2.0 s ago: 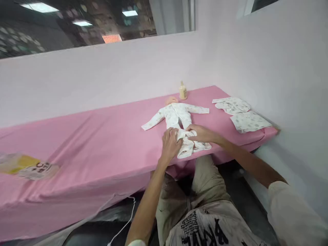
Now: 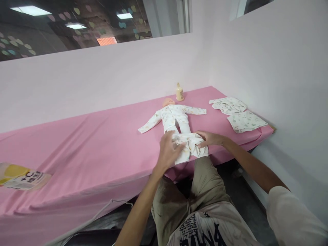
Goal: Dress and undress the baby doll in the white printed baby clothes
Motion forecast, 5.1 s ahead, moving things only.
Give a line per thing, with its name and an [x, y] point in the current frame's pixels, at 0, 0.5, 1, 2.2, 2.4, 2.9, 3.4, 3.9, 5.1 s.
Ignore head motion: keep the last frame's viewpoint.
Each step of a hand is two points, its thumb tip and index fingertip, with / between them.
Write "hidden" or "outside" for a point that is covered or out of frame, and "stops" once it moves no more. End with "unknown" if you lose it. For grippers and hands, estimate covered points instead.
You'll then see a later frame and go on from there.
left hand: [185, 143]/[177, 132] [191, 148]/[190, 138] [192, 145]/[189, 141] [190, 144]/[189, 134] [191, 142]/[190, 134] [188, 139]/[189, 133] [186, 139]/[185, 128] [188, 140]/[185, 132] [183, 140]/[184, 135]
right hand: [197, 146]/[191, 138] [194, 149]/[194, 143] [194, 149]/[191, 142] [192, 144]/[189, 136] [192, 140]/[189, 135] [191, 135]/[189, 136] [190, 141]/[188, 130] [195, 133]/[192, 134] unknown

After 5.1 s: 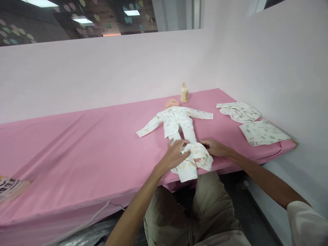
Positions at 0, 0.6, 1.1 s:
left hand: [189, 151]/[190, 145] [177, 160]/[176, 149] [173, 156]/[176, 150]

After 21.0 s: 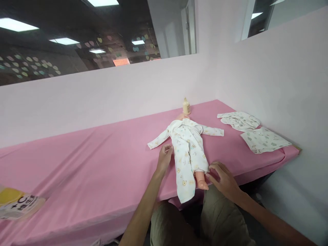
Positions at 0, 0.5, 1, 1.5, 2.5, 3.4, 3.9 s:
white printed baby pants: [188, 157] [186, 154] [187, 153] [188, 157] [190, 166] [190, 166] [189, 162]
left hand: [174, 146]/[173, 146] [172, 134]/[168, 132] [168, 142]/[167, 144] [176, 135]/[175, 134] [170, 155]/[172, 155] [182, 149]/[184, 151] [182, 140]/[181, 146]
right hand: [209, 173]/[209, 172] [205, 143]/[204, 140] [203, 130]/[200, 133] [195, 130]/[193, 134] [204, 148]/[207, 153] [188, 142]/[188, 146] [183, 122]/[181, 122]

